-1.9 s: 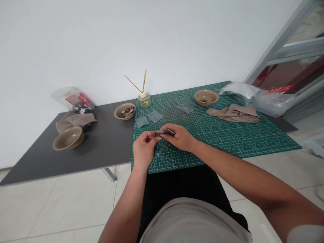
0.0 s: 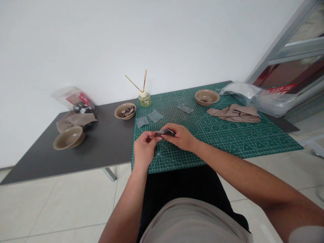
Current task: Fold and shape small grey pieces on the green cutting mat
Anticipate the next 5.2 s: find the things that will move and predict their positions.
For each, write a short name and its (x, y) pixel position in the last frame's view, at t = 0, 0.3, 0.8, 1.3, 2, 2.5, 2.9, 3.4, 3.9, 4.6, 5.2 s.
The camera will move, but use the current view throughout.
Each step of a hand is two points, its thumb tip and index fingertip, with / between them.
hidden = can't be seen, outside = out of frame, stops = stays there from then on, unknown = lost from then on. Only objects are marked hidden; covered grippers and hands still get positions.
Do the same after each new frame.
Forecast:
folded grey sandpaper piece: (166, 132) (166, 132) (166, 129) (166, 135) (165, 136) (168, 132) (164, 136) (164, 140) (162, 139) (162, 135) (167, 132)
right hand: (163, 136)/(161, 135) (162, 136)/(163, 134) (163, 133)/(163, 132) (164, 136)/(157, 134) (163, 137)/(156, 132) (165, 132)/(158, 129) (163, 137)/(155, 132) (164, 139)/(153, 134) (164, 138)/(153, 133) (163, 137)/(155, 129) (165, 134)/(159, 127)

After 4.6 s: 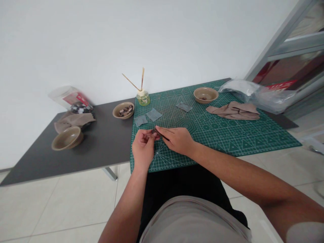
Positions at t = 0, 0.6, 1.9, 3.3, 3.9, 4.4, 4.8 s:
small dark brown bead: (153, 134) (156, 132) (155, 134) (160, 136) hidden hidden hidden
left hand: (156, 133)/(151, 133) (158, 134)/(154, 132) (157, 135)/(154, 136) (163, 138)/(165, 137) (167, 139)/(167, 132) (165, 139)/(164, 131) (163, 139)/(164, 135)
right hand: (162, 136)/(154, 128) (164, 133)/(157, 126) (163, 137)/(153, 130) (165, 136)/(161, 132) (165, 133)/(166, 132) (165, 136)/(166, 135) (165, 137)/(165, 137)

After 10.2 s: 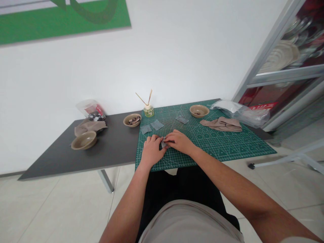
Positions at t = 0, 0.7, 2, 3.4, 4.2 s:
left hand: (166, 147)/(164, 140) (166, 147)/(164, 140) (167, 147)/(164, 140) (163, 144)/(164, 141) (157, 139)/(156, 141)
right hand: (166, 144)/(164, 144) (167, 143)/(166, 143) (166, 142)/(166, 143) (166, 142)/(166, 139) (164, 145)/(172, 135)

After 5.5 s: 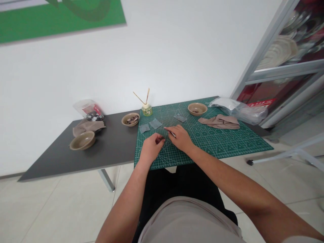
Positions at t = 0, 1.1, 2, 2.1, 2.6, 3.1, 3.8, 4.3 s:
folded grey sandpaper piece: (171, 133) (165, 139) (164, 136) (165, 139) (165, 139) (165, 136) (166, 138) (166, 140)
right hand: (170, 133)/(163, 128) (166, 139)/(158, 132) (167, 139)/(158, 131) (166, 140)/(157, 132) (166, 140)/(157, 132) (167, 139)/(158, 131) (166, 138)/(159, 132) (166, 140)/(158, 134)

